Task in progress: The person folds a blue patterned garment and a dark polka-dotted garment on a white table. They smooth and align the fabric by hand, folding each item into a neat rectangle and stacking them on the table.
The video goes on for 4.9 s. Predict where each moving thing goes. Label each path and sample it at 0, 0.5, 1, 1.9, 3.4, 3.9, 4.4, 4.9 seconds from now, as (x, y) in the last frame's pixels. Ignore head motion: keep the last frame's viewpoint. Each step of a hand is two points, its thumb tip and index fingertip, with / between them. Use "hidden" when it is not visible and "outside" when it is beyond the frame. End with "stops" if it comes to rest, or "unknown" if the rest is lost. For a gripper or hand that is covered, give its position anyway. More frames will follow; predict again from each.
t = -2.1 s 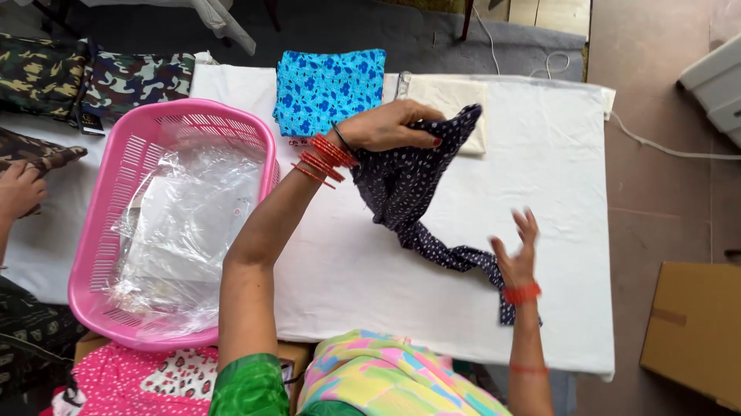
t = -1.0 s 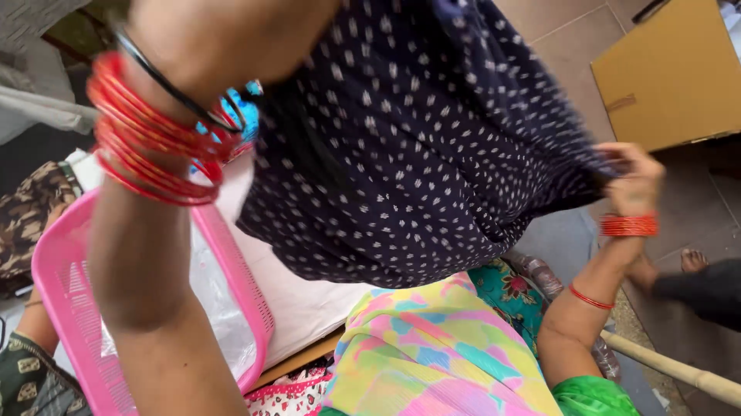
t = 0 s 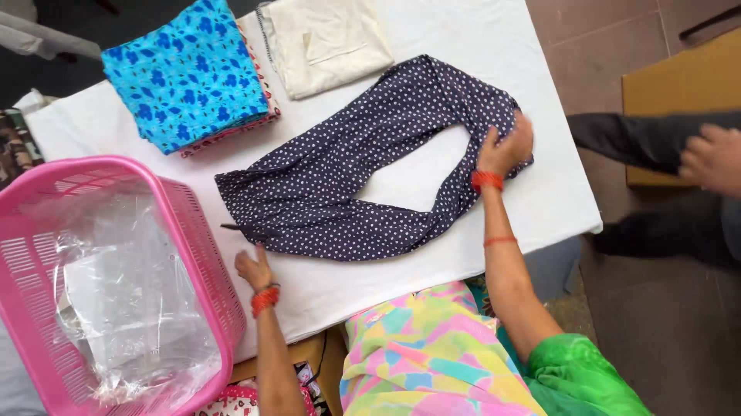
navy polka-dot pants: (353, 173) (364, 162) (366, 160) (384, 155) (376, 175) (373, 183) (387, 179) (391, 172)
left hand: (260, 243)/(238, 244) (279, 202)/(267, 201) (274, 232)/(263, 233) (278, 241)/(267, 242) (279, 255)/(255, 243) (267, 272)/(267, 258) (365, 184)/(368, 168) (372, 164)/(367, 165)
right hand: (490, 126)/(513, 111) (542, 99)/(548, 104) (490, 90)/(500, 88) (614, 151)/(618, 149) (608, 169)/(605, 181) (635, 158)/(636, 154) (550, 143)/(552, 138) (565, 179)/(571, 167)

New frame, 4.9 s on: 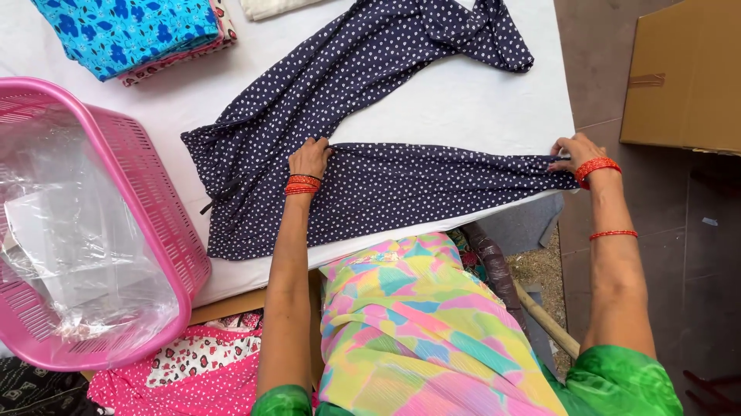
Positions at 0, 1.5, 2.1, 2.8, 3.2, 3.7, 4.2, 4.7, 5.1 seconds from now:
navy polka-dot pants: (353, 156) (351, 160) (346, 104) (342, 68) (335, 68) (322, 106) (310, 121) (315, 124) (368, 133)
left hand: (330, 148)/(324, 148) (234, 204)/(225, 190) (181, 99)/(179, 98) (148, 72)/(132, 58) (342, 168)/(332, 147) (261, 205)/(239, 197) (239, 203)/(218, 199) (226, 197)/(206, 193) (222, 140)/(195, 117)
right hand: (548, 168)/(556, 153) (520, 79)/(520, 46) outside outside (388, 93)/(377, 63) (530, 86)/(565, 68) (496, 152)/(528, 130) (429, 168)/(418, 149) outside

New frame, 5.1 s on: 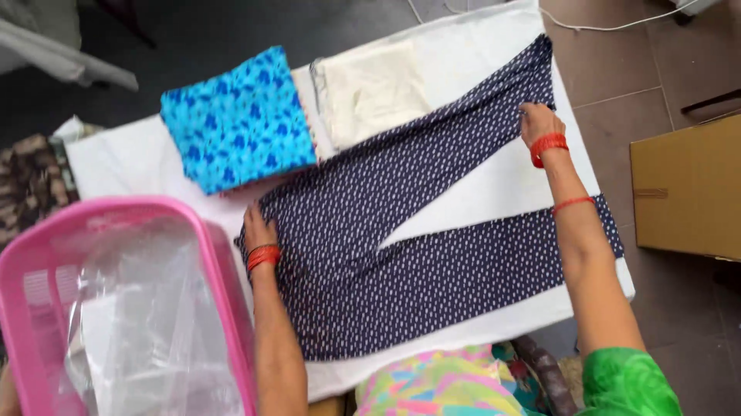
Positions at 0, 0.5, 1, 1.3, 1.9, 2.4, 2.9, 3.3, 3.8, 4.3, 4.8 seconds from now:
navy polka-dot pants: (405, 220) (419, 220) (418, 222) (418, 218) (435, 223) (434, 225) (427, 233) (416, 238) (419, 240) (439, 250) (428, 248)
left hand: (271, 221)/(252, 200) (269, 221)/(251, 215) (265, 221)/(249, 219) (249, 220)/(238, 223) (261, 290)/(258, 276) (264, 319)/(263, 301) (256, 316)/(250, 306) (256, 311)/(245, 312) (278, 285)/(255, 283) (274, 261)/(268, 262) (273, 251)/(268, 251)
right hand: (524, 118)/(521, 109) (558, 45)/(585, 31) (600, 57)/(605, 52) (607, 98)/(615, 89) (610, 201)/(617, 196) (606, 211)/(611, 204) (600, 204)/(597, 201) (580, 189)/(583, 188) (544, 188)/(549, 177) (513, 212)/(519, 201) (424, 198)/(428, 194)

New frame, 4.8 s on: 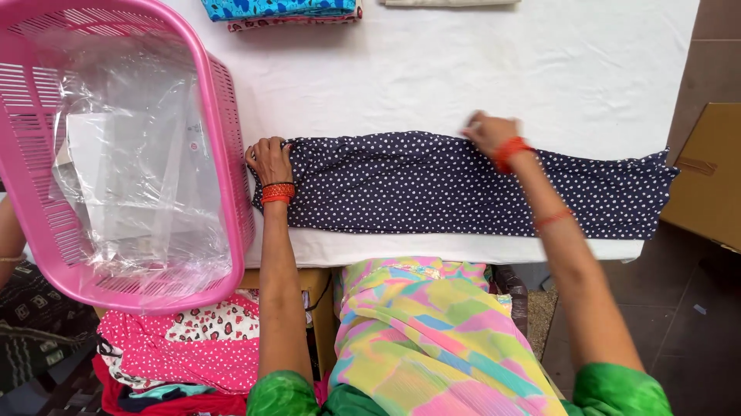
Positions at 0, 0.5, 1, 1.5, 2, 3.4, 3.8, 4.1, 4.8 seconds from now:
navy polka-dot pants: (452, 187) (443, 182) (445, 169) (445, 164) (443, 161) (469, 157) (472, 155) stops
left hand: (287, 144)/(281, 143) (280, 157)/(275, 151) (279, 160)/(280, 154) (279, 137)/(276, 129) (283, 116)/(277, 122) (348, 206)/(347, 200) (347, 200)/(349, 196) (347, 198)/(348, 194) (372, 197)/(380, 174)
right hand: (466, 131)/(471, 127) (380, 149)/(389, 132) (386, 173)/(396, 160) (361, 140)/(369, 143) (361, 94)/(370, 89) (412, 210)/(416, 204) (410, 206)/(412, 199) (412, 203)/(413, 199) (394, 214)/(383, 195)

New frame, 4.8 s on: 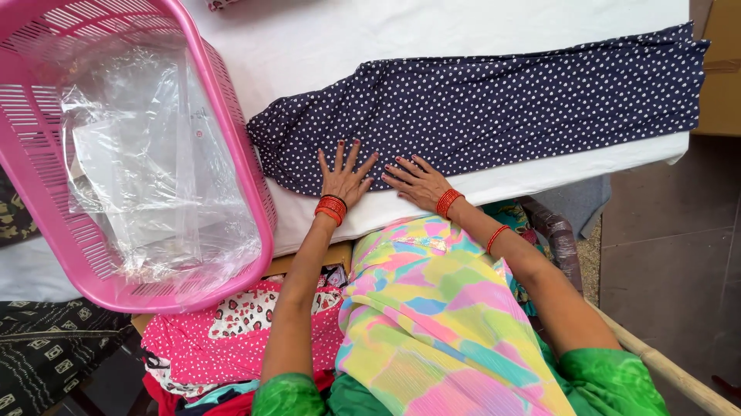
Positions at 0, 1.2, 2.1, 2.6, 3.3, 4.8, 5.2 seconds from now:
navy polka-dot pants: (475, 112) (484, 127) (509, 132) (505, 142) (519, 133) (533, 133) (552, 133)
left hand: (372, 176)/(376, 151) (341, 137)/(321, 115) (428, 39)/(426, 6) (440, 89)/(437, 61) (490, 77)/(491, 63) (509, 71)/(503, 59) (731, 82)/(723, 68)
right hand: (397, 191)/(381, 173) (458, 200)/(473, 168) (535, 74)/(554, 36) (648, 104)/(665, 73) outside outside outside

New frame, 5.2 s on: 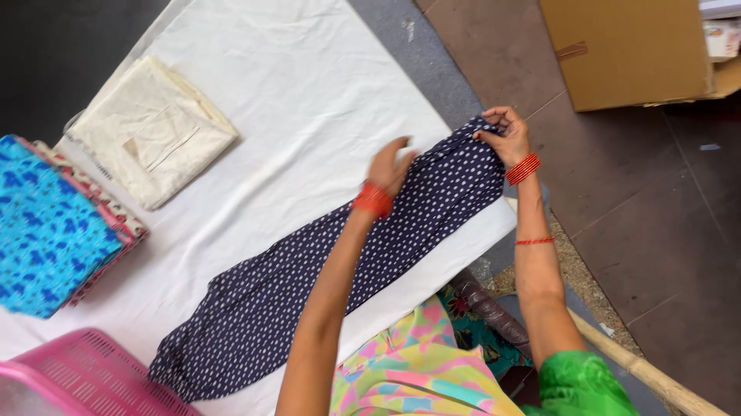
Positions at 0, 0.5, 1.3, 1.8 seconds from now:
navy polka-dot pants: (336, 260) (333, 256) (335, 261) (290, 289)
left hand: (413, 153)/(407, 142) (480, 117)/(477, 117) (487, 111)/(486, 105) (365, 242)/(357, 221)
right hand: (478, 130)/(485, 117) (486, 127)/(489, 121) (498, 145)/(499, 147) (372, 205)/(363, 193)

